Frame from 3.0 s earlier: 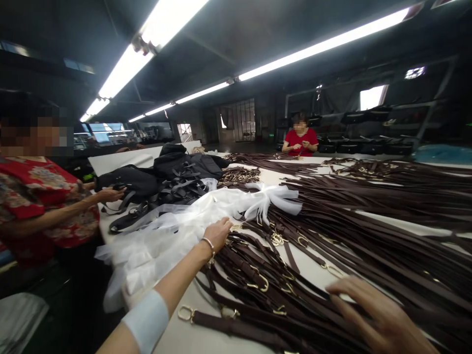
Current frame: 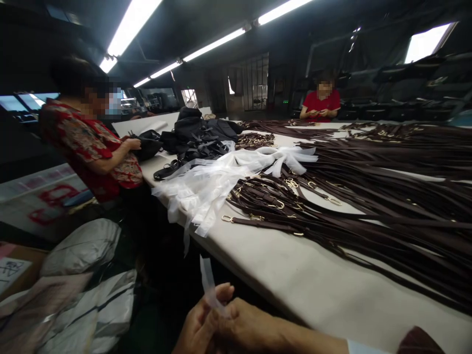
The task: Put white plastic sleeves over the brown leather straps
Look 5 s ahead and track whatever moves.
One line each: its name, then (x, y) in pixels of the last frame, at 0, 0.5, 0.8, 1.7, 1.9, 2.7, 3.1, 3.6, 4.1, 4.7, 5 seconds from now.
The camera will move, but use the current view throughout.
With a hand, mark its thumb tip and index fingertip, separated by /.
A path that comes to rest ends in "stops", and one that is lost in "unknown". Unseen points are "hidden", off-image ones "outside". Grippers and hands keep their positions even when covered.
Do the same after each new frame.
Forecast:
translucent white plastic sleeve: (211, 293) (195, 297) (202, 295) (234, 267) (231, 274) (226, 260) (215, 289) (213, 294) (216, 289) (223, 292) (223, 311)
brown leather strap with gold clasps: (332, 246) (296, 233) (293, 238) (276, 278) (275, 265) (281, 255) (301, 263) (293, 269) (298, 270) (294, 273) (290, 269)
left hand: (221, 296)/(229, 293) (200, 281)/(199, 291) (205, 286)/(202, 299) (235, 272)/(230, 284) (235, 266)/(232, 282) (223, 259)/(229, 268) (210, 272)/(228, 279) (207, 277)/(229, 284) (221, 274)/(225, 280) (222, 283)/(237, 290) (239, 288)/(248, 297)
right hand: (207, 319)/(211, 350) (252, 230)/(249, 224) (254, 220)/(253, 224) (237, 273)/(232, 267) (234, 265)/(243, 269) (249, 232)/(246, 228) (265, 250)/(256, 243) (256, 275)/(247, 270) (264, 267)/(254, 258) (253, 278)/(245, 281) (260, 273)/(259, 278)

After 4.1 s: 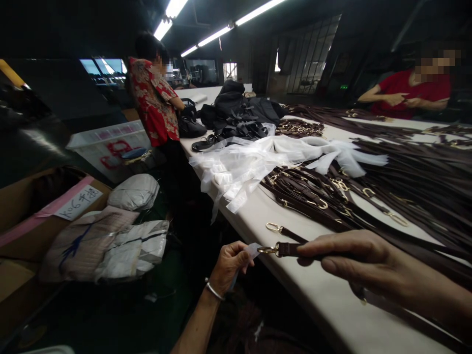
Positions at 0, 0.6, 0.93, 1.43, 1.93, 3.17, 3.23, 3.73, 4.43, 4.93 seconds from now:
translucent white plastic sleeve: (243, 262) (252, 268) (250, 284) (255, 263) (248, 291) (271, 272) (275, 270) (276, 275) (270, 279) (278, 278)
brown leather strap with gold clasps: (354, 280) (347, 282) (329, 273) (337, 286) (354, 255) (300, 272) (299, 266) (300, 276) (302, 289) (292, 279)
left hand: (251, 251)/(251, 257) (255, 260)/(264, 270) (270, 270)/(274, 281) (269, 261)/(265, 258) (271, 259)/(278, 282) (267, 282)/(267, 282) (268, 281)/(269, 281) (283, 281)/(281, 281) (282, 294)/(283, 291) (288, 281)/(283, 246)
right hand: (320, 264)/(300, 250) (303, 271)/(286, 268) (298, 265)/(294, 270) (294, 267)/(289, 267) (306, 284)/(300, 289) (311, 273)/(317, 279) (311, 270)/(317, 276) (308, 279)/(318, 290) (317, 299)/(318, 310) (302, 284)/(297, 286)

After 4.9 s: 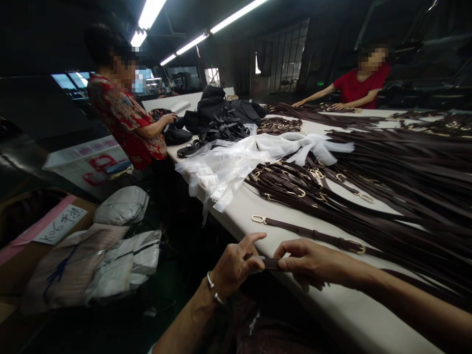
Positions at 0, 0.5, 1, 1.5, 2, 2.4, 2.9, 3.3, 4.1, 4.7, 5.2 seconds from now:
translucent white plastic sleeve: (258, 264) (255, 250) (238, 250) (253, 247) (249, 241) (247, 243) (238, 238) (234, 247) (234, 243) (226, 262) (243, 256)
brown leather strap with gold clasps: (274, 265) (275, 253) (269, 251) (309, 273) (307, 264) (302, 277) (269, 247) (264, 249) (260, 252) (311, 264) (252, 256)
left hand: (265, 263)/(264, 235) (261, 247)/(251, 252) (259, 252)/(260, 258) (252, 240)/(250, 250) (262, 245)/(262, 254) (258, 247)/(259, 255) (254, 245)/(255, 252) (251, 248)/(253, 256) (248, 252)/(251, 260) (256, 258)/(257, 266) (245, 249)/(249, 247)
right hand: (279, 265)/(278, 269) (269, 254)/(261, 253) (261, 244)/(254, 240) (290, 266)/(292, 267) (283, 258)/(287, 267) (271, 248)/(278, 256) (264, 248)/(271, 255) (259, 250)/(266, 258) (257, 254)/(261, 262) (268, 267)/(268, 274) (258, 258)/(266, 268)

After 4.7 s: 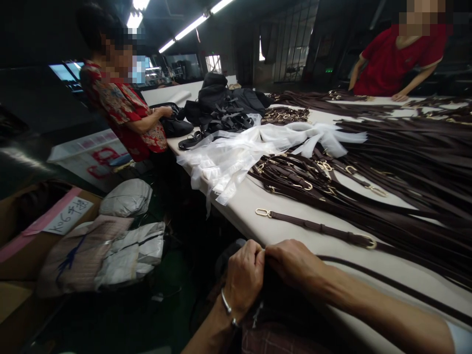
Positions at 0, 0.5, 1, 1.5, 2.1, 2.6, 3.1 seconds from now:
translucent white plastic sleeve: (229, 256) (247, 250) (230, 246) (190, 251) (196, 251) (187, 247) (215, 244)
brown leather strap with gold clasps: (317, 259) (256, 251) (290, 238) (246, 176) (197, 142) (239, 181) (233, 154)
left hand: (260, 252)/(261, 260) (248, 243)/(252, 241) (241, 218)/(242, 226) (187, 198)/(193, 200) (173, 140)/(175, 154) (188, 177)/(195, 181) (239, 145)/(236, 157)
right hand: (272, 261)/(271, 268) (262, 252)/(271, 262) (242, 229)/(258, 235) (323, 133)/(323, 147) (190, 131)/(230, 136) (291, 129)/(312, 133) outside

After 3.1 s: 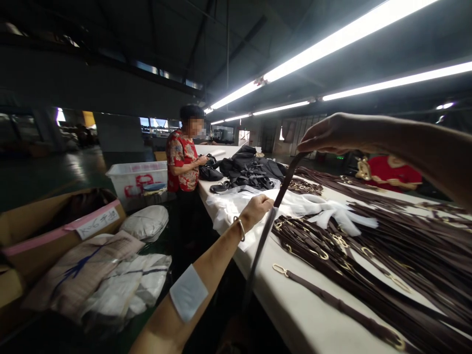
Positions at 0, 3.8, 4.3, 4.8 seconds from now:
translucent white plastic sleeve: (257, 261) outside outside outside
brown leather strap with gold clasps: (277, 205) outside outside outside
left hand: (275, 201)/(271, 208) (292, 248)/(291, 252) (309, 274)/(317, 278) (282, 256)/(285, 245)

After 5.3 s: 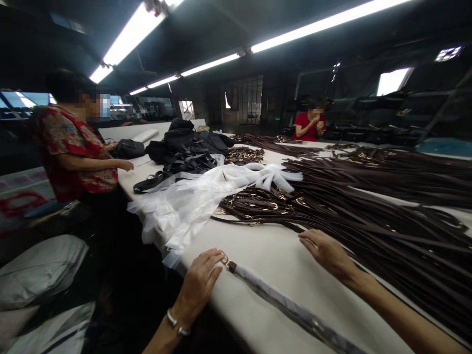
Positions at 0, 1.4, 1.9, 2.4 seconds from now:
brown leather strap with gold clasps: hidden (288, 253) (355, 190) (306, 203)
right hand: (302, 239)/(298, 238) (453, 268)/(461, 275) unknown

